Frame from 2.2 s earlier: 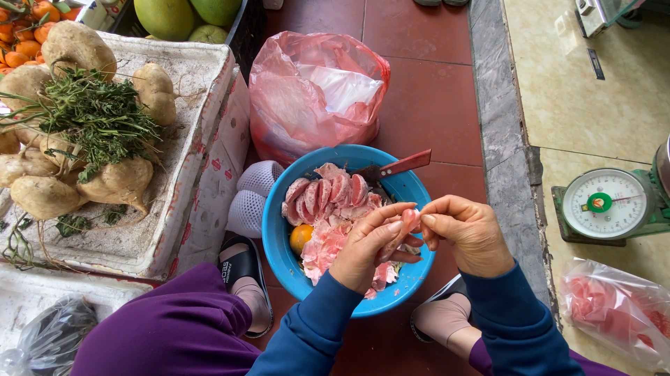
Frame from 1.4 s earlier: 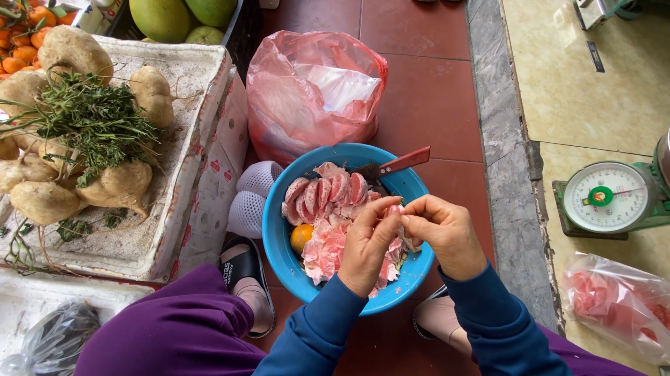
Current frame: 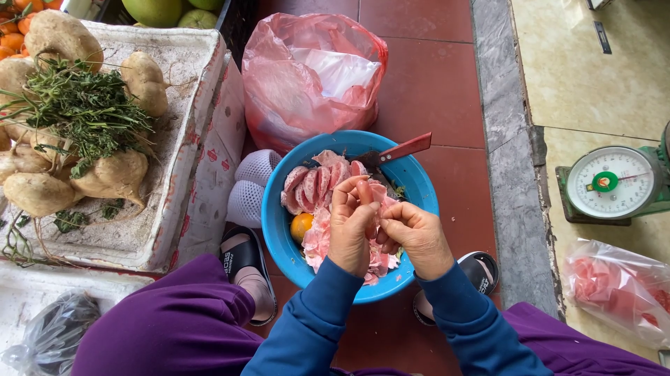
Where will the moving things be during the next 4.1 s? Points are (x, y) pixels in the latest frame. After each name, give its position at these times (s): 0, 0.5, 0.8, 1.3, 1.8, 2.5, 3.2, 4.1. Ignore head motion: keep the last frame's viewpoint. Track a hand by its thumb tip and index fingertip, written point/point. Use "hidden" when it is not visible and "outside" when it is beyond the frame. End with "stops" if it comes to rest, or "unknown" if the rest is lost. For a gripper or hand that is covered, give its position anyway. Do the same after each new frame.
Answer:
pink pomelo segment: (366, 203) (369, 203) (373, 208) (390, 203) (387, 203) (388, 206) (394, 209) (391, 205)
left hand: (378, 204)/(362, 177) (381, 207)/(367, 177) (372, 197)/(363, 175) (400, 222)/(373, 171) (406, 220)/(371, 164) (409, 218)/(374, 169) (411, 222)/(378, 170) (410, 219)/(364, 169)
right hand: (384, 223)/(381, 221) (382, 224)/(382, 222) (392, 223)/(391, 219) (417, 214)/(412, 212) (414, 214)/(410, 213) (416, 205)/(411, 207) (419, 206)/(415, 210) (421, 210)/(416, 207)

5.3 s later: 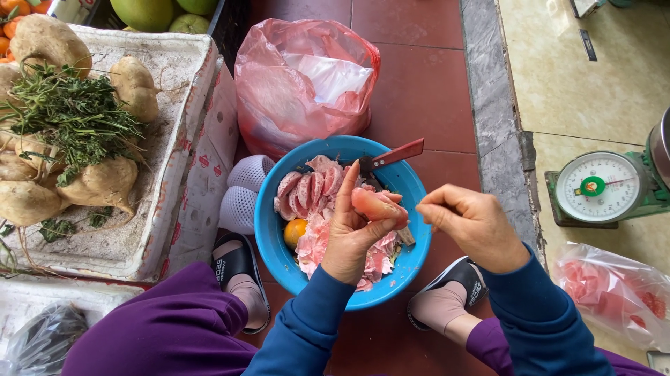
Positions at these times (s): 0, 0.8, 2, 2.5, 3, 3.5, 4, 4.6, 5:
pink pomelo segment: (378, 207) (387, 212) (393, 214) (394, 213) (389, 206) (380, 210) (383, 204) (382, 206) (363, 207)
left hand: (399, 223)/(355, 162) (407, 225)/(369, 167) (409, 228)/(371, 167) (410, 228)/(373, 169) (407, 228)/(368, 162) (400, 219)/(356, 166) (400, 223)/(370, 173) (387, 219)/(388, 193) (359, 193)/(345, 172)
right hand: (424, 210)/(420, 213) (416, 214)/(414, 219) (419, 214)/(417, 222) (424, 219)/(421, 201) (428, 219)/(418, 198) (417, 221)/(407, 200) (421, 227)/(410, 199) (419, 223)/(412, 196) (378, 242)/(382, 213)

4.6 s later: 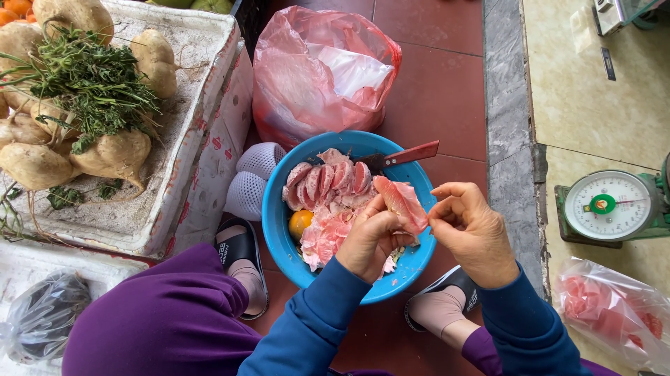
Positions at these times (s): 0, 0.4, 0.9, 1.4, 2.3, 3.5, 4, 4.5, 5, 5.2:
pink pomelo segment: (401, 205) (381, 204) (388, 208) (386, 203) (407, 223) (385, 204) (390, 207) (391, 206) (388, 201) (386, 202)
left hand: (406, 218)/(407, 192) (381, 189)/(366, 167) (375, 188)/(373, 174) (388, 191)/(381, 170) (406, 210)/(409, 192) (375, 195)/(377, 172) (385, 201)/(382, 186) (385, 199)/(384, 184) (383, 193)/(380, 179) (383, 192)/(379, 176)
right hand: (436, 225)/(433, 197) (393, 240)/(400, 211) (421, 228)/(420, 210) (402, 224)/(405, 216) (460, 238)/(456, 170) (393, 213)/(393, 203) (401, 207)/(400, 204) (403, 212)/(400, 210) (412, 215)/(408, 212) (404, 215)/(399, 210)

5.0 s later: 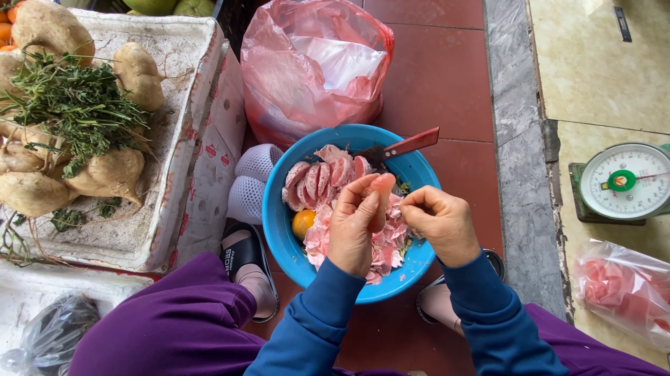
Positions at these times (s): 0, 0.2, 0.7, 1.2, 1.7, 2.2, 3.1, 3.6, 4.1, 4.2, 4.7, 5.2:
pink pomelo segment: (380, 201) (379, 202) (379, 201) (381, 201) (382, 203) (379, 199) (375, 197) (362, 192) (363, 200) (368, 203) (357, 187) (350, 202)
left hand: (374, 192)/(370, 178) (373, 191)/(369, 175) (374, 192)/(371, 177) (375, 194)/(373, 179) (376, 195)/(376, 181) (372, 192)/(370, 176) (368, 189)/(366, 174) (349, 186)/(362, 169) (345, 183)/(363, 171) (349, 183)/(366, 172) (333, 177)/(360, 171) (334, 176)/(347, 170)
right hand: (407, 212)/(402, 209) (398, 214)/(393, 208) (395, 214)/(395, 211) (393, 219)/(392, 215) (401, 216)/(401, 213) (402, 217)/(402, 215) (386, 225)/(389, 219) (400, 235)/(399, 233) (404, 201)/(406, 180) (396, 194)/(396, 180) (381, 255)/(387, 258) (372, 265)/(368, 263)

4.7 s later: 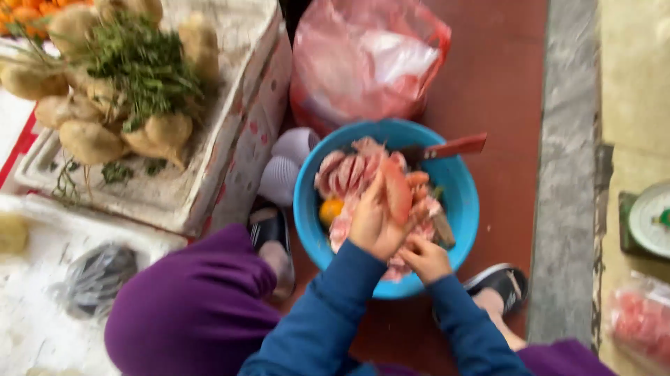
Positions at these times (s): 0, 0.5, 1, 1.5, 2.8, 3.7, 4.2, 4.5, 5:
pink pomelo segment: (396, 191) (389, 204) (386, 204) (383, 207) (402, 213) (405, 214) (416, 226) (421, 226) (409, 216)
small dark-bladed knife with brown handle: hidden (388, 285) (447, 268) (452, 259) (416, 246) (418, 247) (450, 235) (457, 232) (472, 261)
left hand: (374, 178)/(401, 176) (377, 177)/(389, 173) (377, 177)/(390, 164) (373, 179)/(390, 175) (390, 187)/(402, 180) (393, 188)/(406, 178) (413, 189)/(431, 178) (421, 195)/(439, 182) (399, 185)/(423, 171)
right hand: (403, 262)/(408, 267) (393, 271)/(389, 269) (442, 276)/(446, 240) (453, 273)/(451, 235) (415, 267)/(416, 227) (418, 266)/(417, 222) (450, 253)/(439, 217) (463, 252)/(453, 216) (473, 273)/(479, 219)

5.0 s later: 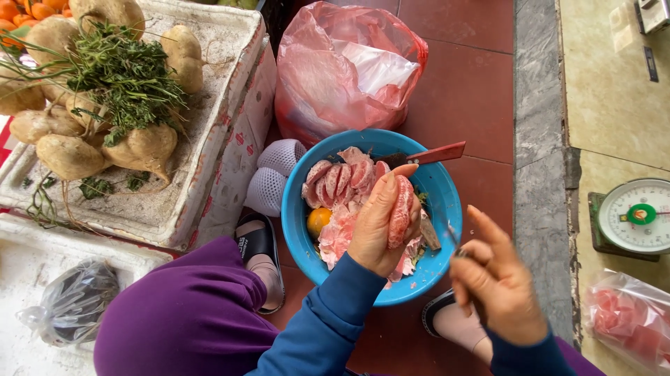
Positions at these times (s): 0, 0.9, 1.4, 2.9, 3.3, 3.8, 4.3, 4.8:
pink pomelo segment: (400, 211) (419, 222) (424, 227) (379, 213) (391, 210) (437, 228) outside outside
small dark-bladed knife with brown handle: (461, 254) (424, 247) (428, 241) hidden hidden (427, 277) hidden hidden
left hand: (389, 180)/(412, 167) (409, 195)/(424, 179) (419, 200)/(434, 184) (376, 190)/(384, 178) (385, 187)/(403, 175) (443, 211)/(444, 214) (588, 281)/(609, 264) outside
right hand: (462, 265)/(467, 212) (432, 268)/(438, 218) (440, 262)/(436, 223) (392, 269)/(391, 261) (410, 219)/(409, 207) (442, 230)/(444, 213) outside outside

